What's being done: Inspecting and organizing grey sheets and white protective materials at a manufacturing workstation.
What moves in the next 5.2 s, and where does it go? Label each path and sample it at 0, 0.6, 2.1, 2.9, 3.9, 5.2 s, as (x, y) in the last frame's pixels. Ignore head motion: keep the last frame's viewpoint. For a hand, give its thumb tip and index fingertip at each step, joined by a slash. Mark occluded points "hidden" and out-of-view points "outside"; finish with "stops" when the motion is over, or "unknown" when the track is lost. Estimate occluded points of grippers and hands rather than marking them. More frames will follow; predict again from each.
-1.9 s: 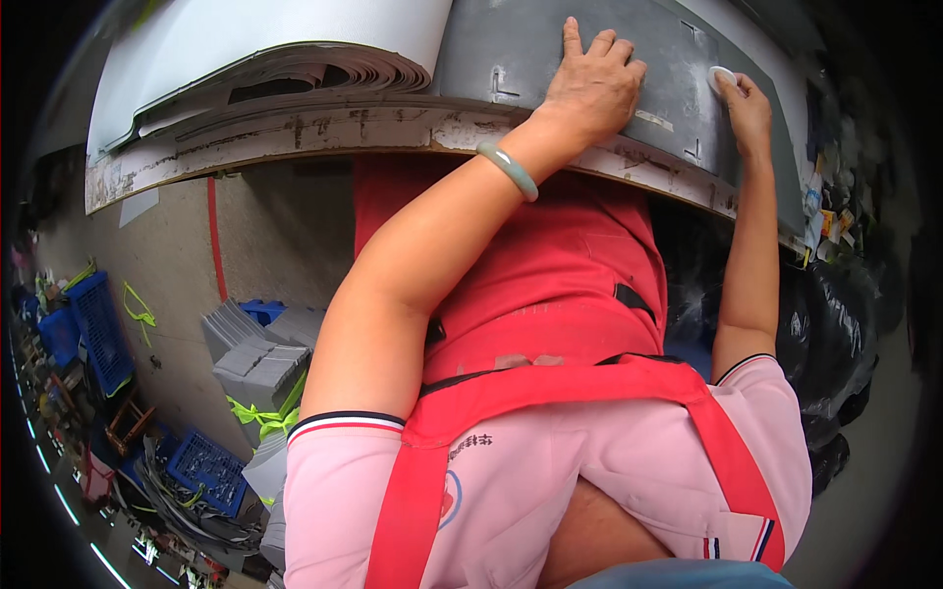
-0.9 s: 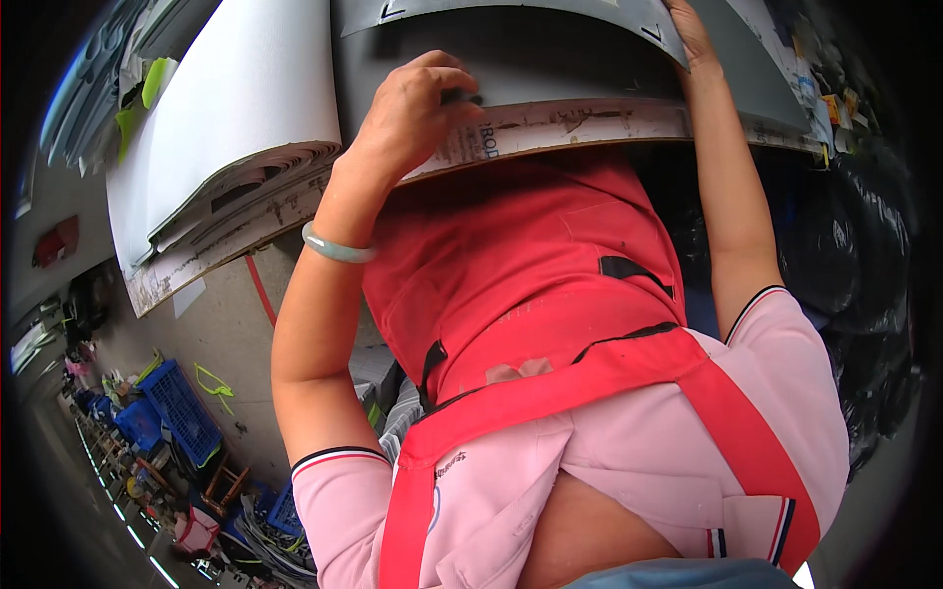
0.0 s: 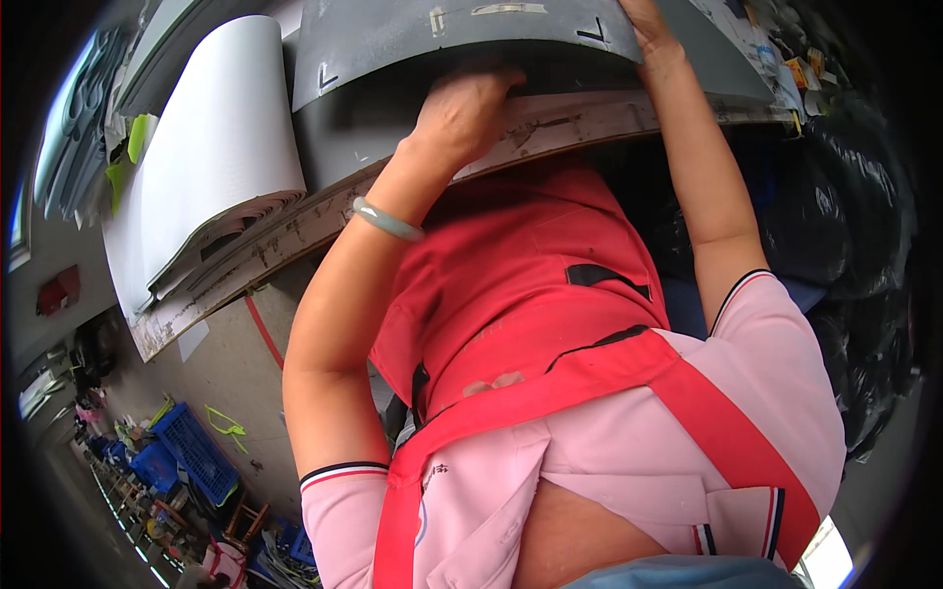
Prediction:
grey marking template board: (471, 18) (480, 25) (487, 29) (660, 16) (488, 15) (491, 26)
white round chalk: hidden hidden hidden hidden outside (575, 4)
single grey sheet with white back: (538, 74) (546, 80) (360, 139) (344, 54) (203, 148) hidden
pale blue-white cloth scrap: (787, 91) (787, 91) (787, 91) (787, 91) (787, 91) (793, 71)
left hand: (515, 101)/(507, 91) (526, 110)/(515, 91) (570, 53)/(573, 36) outside (161, 278)/(159, 280) unknown
right hand: outside outside outside outside outside (791, 74)/(804, 80)

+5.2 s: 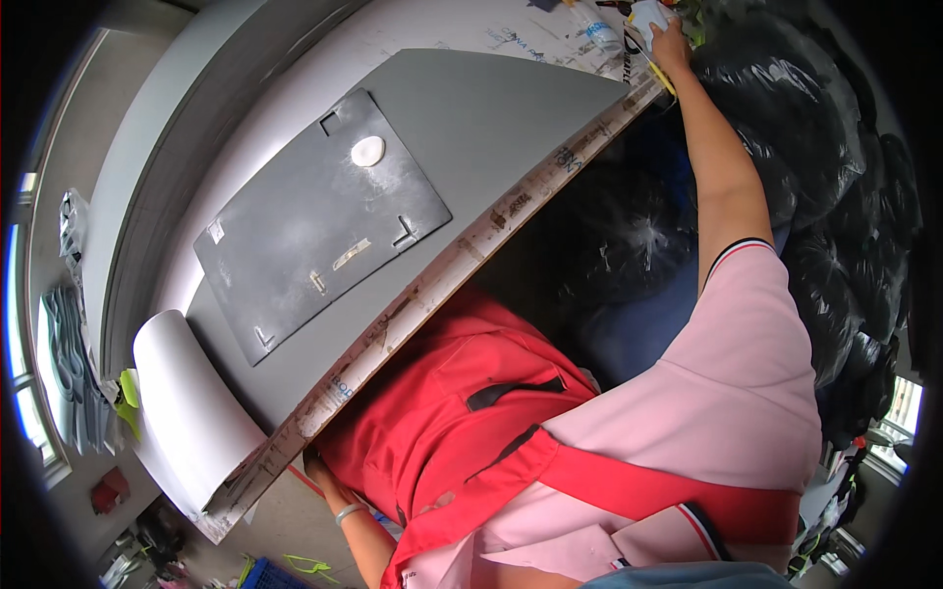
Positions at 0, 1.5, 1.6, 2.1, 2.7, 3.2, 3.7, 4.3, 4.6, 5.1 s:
pale blue-white cloth scrap: (647, 21) (642, 28) (640, 22) (624, 15) (606, 9) (661, 10) (660, 48) (637, 29) (663, 25) (651, 53)
right hand: (651, 20)/(667, 14) (628, 14)/(638, 16) (622, 6)/(637, 4) outside outside (637, 5)/(641, 11) (669, 35)/(662, 41) (654, 27)/(645, 18) (673, 27)/(670, 25) (682, 50)/(680, 53)

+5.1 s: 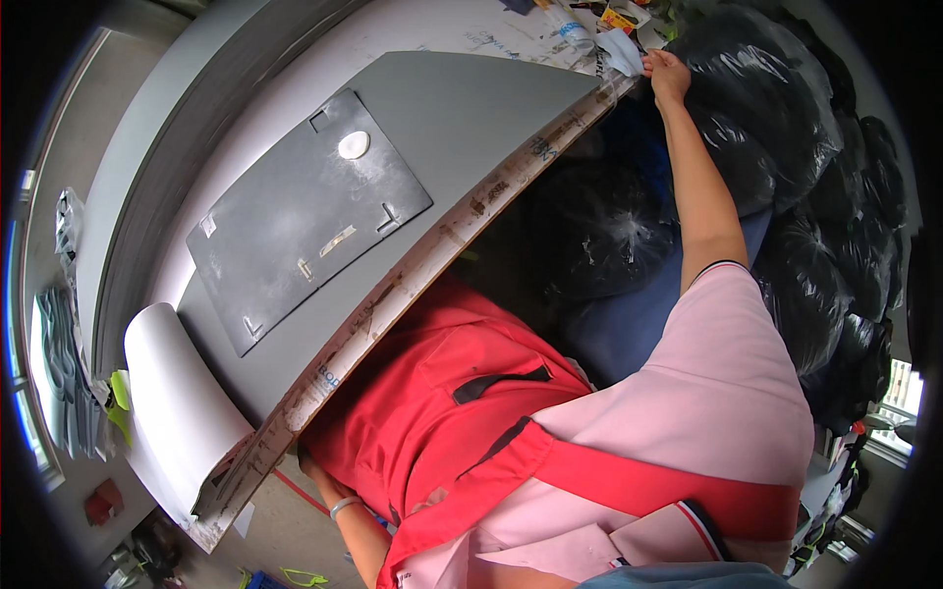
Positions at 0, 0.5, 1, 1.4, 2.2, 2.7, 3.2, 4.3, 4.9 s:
pale blue-white cloth scrap: (620, 53) (615, 49) (619, 53) (650, 31) (608, 59) stops
left hand: (314, 435)/(312, 423) (319, 438)/(316, 425) (320, 441)/(317, 428) (323, 438)/(321, 426) (323, 440)/(320, 428) (325, 439)/(322, 426) (325, 429)/(321, 417) (251, 514)/(245, 501) (165, 488)/(160, 481)
right hand: (650, 48)/(649, 51) (681, 50)/(637, 34) (612, 52)/(630, 48) (659, 35)/(673, 30) (613, 48)/(614, 28) (670, 29)/(616, 4) (639, 35)/(633, 91) (315, 327)/(337, 330) (159, 364)/(161, 349)

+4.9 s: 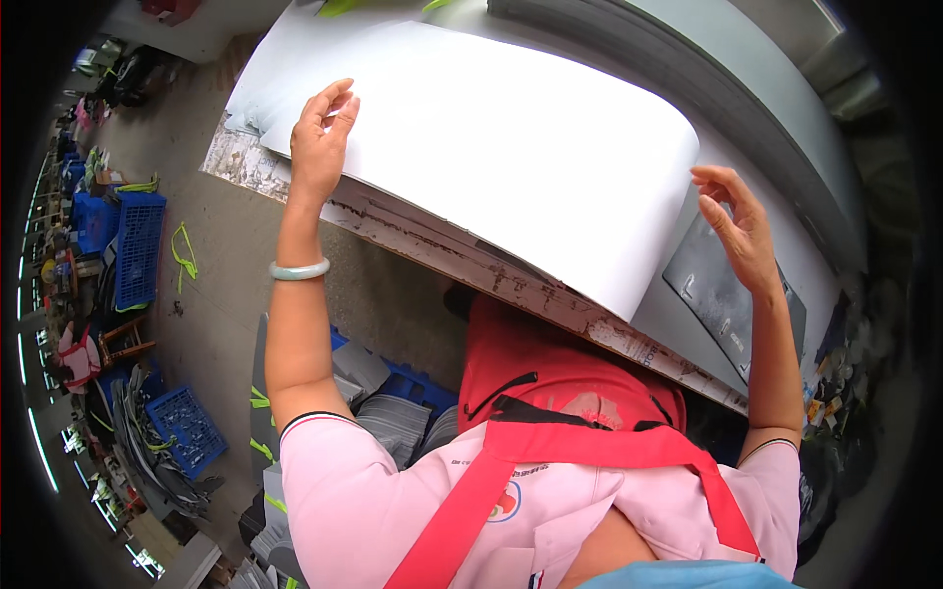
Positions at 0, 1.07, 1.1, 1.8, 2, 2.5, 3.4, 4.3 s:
stack of grey sheets with white backs: (486, 155) (456, 129) (459, 128) (478, 137) (474, 128) (470, 132) (477, 79) outside
left hand: (352, 103)/(345, 87) (407, 168)/(416, 132) (406, 169)/(415, 131) (388, 170)/(398, 131) (388, 165)/(394, 126) (433, 91)/(442, 53) (353, 58)/(394, 31) (252, 6)/outside
right hand: (695, 205)/(687, 186) (589, 203)/(632, 167) (591, 202)/(634, 165) (522, 234)/(543, 175) (633, 190)/(591, 167) (658, 141)/(677, 115) (607, 132)/(616, 127) (686, 84)/outside

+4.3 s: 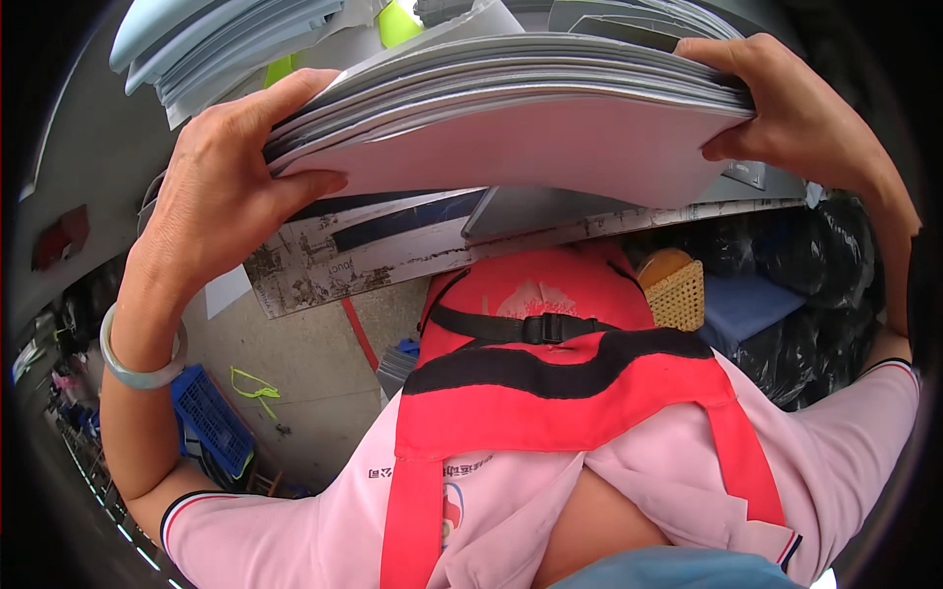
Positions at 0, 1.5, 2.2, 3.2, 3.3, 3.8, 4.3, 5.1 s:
stack of grey sheets with white backs: (508, 125) (588, 196) (700, 212) (710, 272) (710, 271) (486, 186) (490, 178) (705, 260)
large metal clip: hidden (502, 75) (502, 75) (757, 206) (756, 206) (746, 220) (744, 222) (755, 228)
creased white cover paper: hidden (417, 255) (512, 200) (508, 196) (504, 195) (583, 207) (607, 211) (526, 188)
left hand: (324, 181)/(343, 94) (542, 95)/(567, 111) (698, 259)/(689, 201) (358, 285)/(359, 280) (356, 285)/(352, 283) (277, 105)/(291, 90) (291, 35)/(298, 31) (336, 258)/(331, 257)
right hand: (718, 156)/(683, 92) (665, 159)/(662, 142) (709, 204)/(696, 194) (745, 172)/(773, 156) (747, 171)/(770, 157) (760, 163)/(771, 154) (765, 164)/(774, 157) (752, 199)/(760, 202)

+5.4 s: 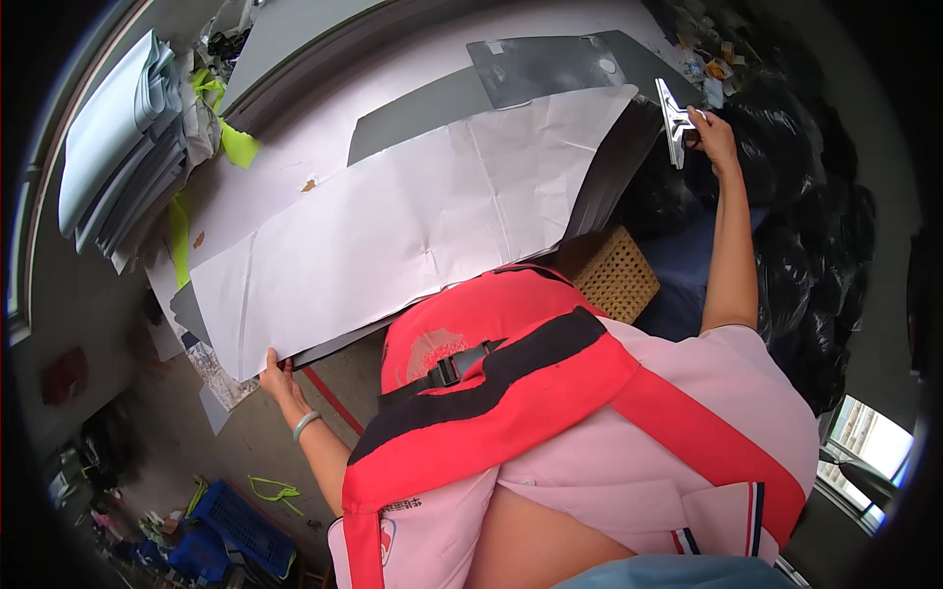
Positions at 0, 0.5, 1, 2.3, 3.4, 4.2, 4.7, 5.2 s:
stack of grey sheets with white backs: (601, 184) (581, 186) (379, 317) (349, 319) (350, 320) (356, 329) (335, 350) (589, 214)
large metal clip: (673, 122) (645, 88) hidden hidden hidden hidden hidden hidden
creased white cover paper: (420, 221) (400, 233) (362, 240) (366, 232) (357, 239) (402, 231) (425, 227) (432, 217)
left hand: (269, 345)/(267, 349) (267, 352)/(267, 355) (236, 348)/(236, 344) (285, 335)/(303, 338) (297, 339)/(309, 324) (306, 322)/(310, 317) (288, 339)/(292, 335) (284, 340)/(291, 333)
right hand: (682, 107)/(680, 117) (647, 68)/(674, 76) (442, 159)/(422, 141) (367, 159)/(380, 147) (363, 176)/(363, 148) (359, 196)/(329, 170) (618, 194)/(614, 203) (615, 219)/(568, 212)

